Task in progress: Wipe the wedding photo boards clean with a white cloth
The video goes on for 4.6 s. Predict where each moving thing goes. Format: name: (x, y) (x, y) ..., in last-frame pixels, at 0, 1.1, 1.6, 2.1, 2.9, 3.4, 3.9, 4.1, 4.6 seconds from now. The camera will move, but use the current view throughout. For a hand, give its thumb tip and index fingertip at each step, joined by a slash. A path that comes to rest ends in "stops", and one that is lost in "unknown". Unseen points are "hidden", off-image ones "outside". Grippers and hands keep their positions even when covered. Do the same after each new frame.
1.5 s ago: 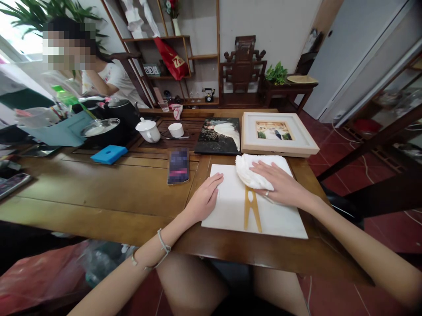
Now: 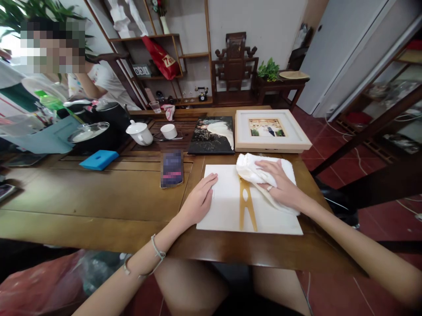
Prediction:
white cloth: (265, 178) (244, 215) (261, 172) (241, 210) (245, 213) (251, 179) (243, 198) (242, 176) (246, 171)
right hand: (258, 183)/(250, 169) (250, 240)/(228, 213) (251, 177)/(246, 162) (252, 237)/(226, 211) (264, 242)/(229, 211) (243, 200)/(232, 181) (238, 212)/(224, 194) (229, 177)/(222, 175) (240, 174)/(233, 169)

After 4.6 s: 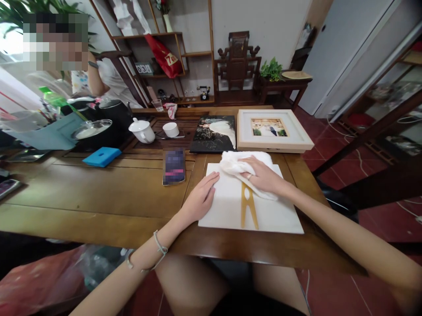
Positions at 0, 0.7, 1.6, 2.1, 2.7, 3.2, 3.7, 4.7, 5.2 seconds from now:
white cloth: (248, 170) (245, 215) (260, 170) (273, 214) (264, 200) (254, 177) (265, 173) (260, 198) (267, 174)
right hand: (242, 173)/(235, 168) (250, 243)/(226, 218) (266, 188)/(248, 170) (280, 229)/(250, 212) (264, 222)/(245, 201) (251, 200)/(237, 183) (265, 189)/(250, 173) (264, 226)/(241, 192) (256, 177)/(252, 162)

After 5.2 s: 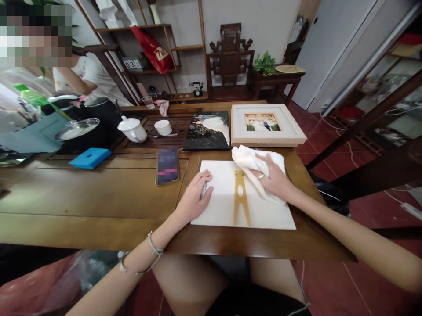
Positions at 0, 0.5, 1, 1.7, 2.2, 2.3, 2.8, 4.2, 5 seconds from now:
white cloth: (260, 169) (248, 212) (230, 231) (218, 169) (228, 185) (227, 215) (264, 170) (276, 174) (284, 166)
left hand: (212, 187)/(215, 181) (212, 188)/(215, 182) (206, 186)/(215, 178) (207, 186)/(214, 184) (203, 184)/(209, 173) (201, 183)/(207, 174) (202, 184)/(209, 176) (200, 182)/(201, 168) (241, 239)/(238, 194)
right hand: (250, 172)/(246, 157) (263, 237)/(233, 208) (219, 255)/(208, 219) (207, 174)/(206, 169) (221, 213)/(212, 194) (221, 243)/(209, 218) (262, 189)/(248, 174) (276, 196)/(259, 176) (284, 174)/(282, 161)

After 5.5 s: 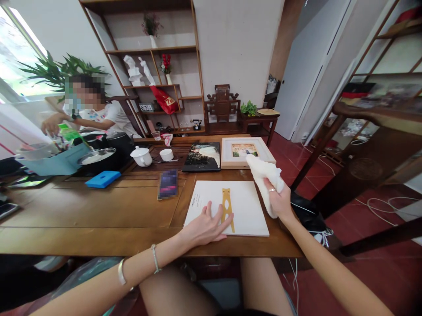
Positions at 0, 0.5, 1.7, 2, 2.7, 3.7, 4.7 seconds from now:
white cloth: (265, 179) (245, 189) (249, 194) (250, 197) stops
white wedding photo board with gold stand: (227, 206) (222, 202) (173, 152) (184, 168) (212, 203) (177, 216) (175, 177)
dark wedding photo board: (202, 156) (202, 156) (202, 156) (202, 156) (202, 156) (202, 156) (193, 135)
left hand: (225, 236)/(232, 214) (217, 224)/(228, 215) (160, 171)/(149, 163) (171, 188)/(171, 185) (149, 238)/(187, 213) (154, 261)/(155, 235) (176, 210)/(171, 197)
right hand: (265, 179)/(267, 171) (246, 200)/(240, 190) (244, 208)/(240, 193) (232, 212)/(222, 195) (253, 184)/(244, 181) (209, 172)/(202, 162) (210, 140)/(204, 136)

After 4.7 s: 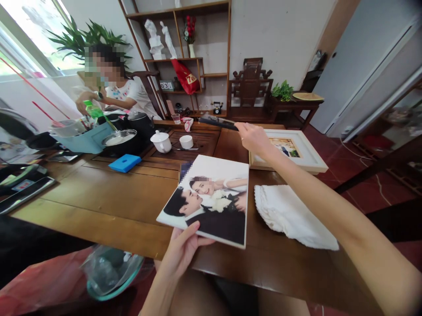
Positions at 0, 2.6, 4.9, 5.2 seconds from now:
white cloth: (292, 216) (292, 216) (343, 246) (326, 224)
white wedding photo board with gold stand: (211, 197) (242, 159) stops
dark wedding photo board: (222, 124) (267, 250) (262, 217) (260, 214)
left hand: (201, 221)/(193, 199) (303, 278)/(277, 239) (234, 203)/(224, 194) (233, 205)/(221, 197)
right hand: (244, 132)/(236, 126) (317, 274)/(286, 247) (355, 222)/(323, 234) (341, 205)/(308, 201)

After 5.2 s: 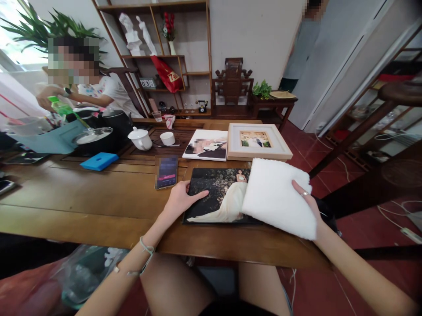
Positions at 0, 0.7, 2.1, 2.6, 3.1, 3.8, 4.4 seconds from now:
white cloth: (280, 197) (275, 189) (259, 174) (261, 178) (245, 216) (251, 202) (248, 200)
left hand: (208, 192)/(199, 187) (207, 196)/(204, 179) (206, 199)/(210, 182) (206, 198)/(211, 184) (206, 199)/(211, 183) (205, 198)/(210, 180) (200, 190)/(207, 179)
right hand: (293, 181)/(271, 182) (287, 178)/(272, 178) (264, 188)/(254, 170) (261, 191)/(249, 175) (255, 235)/(234, 218) (261, 222)/(239, 204) (255, 219)/(235, 200)

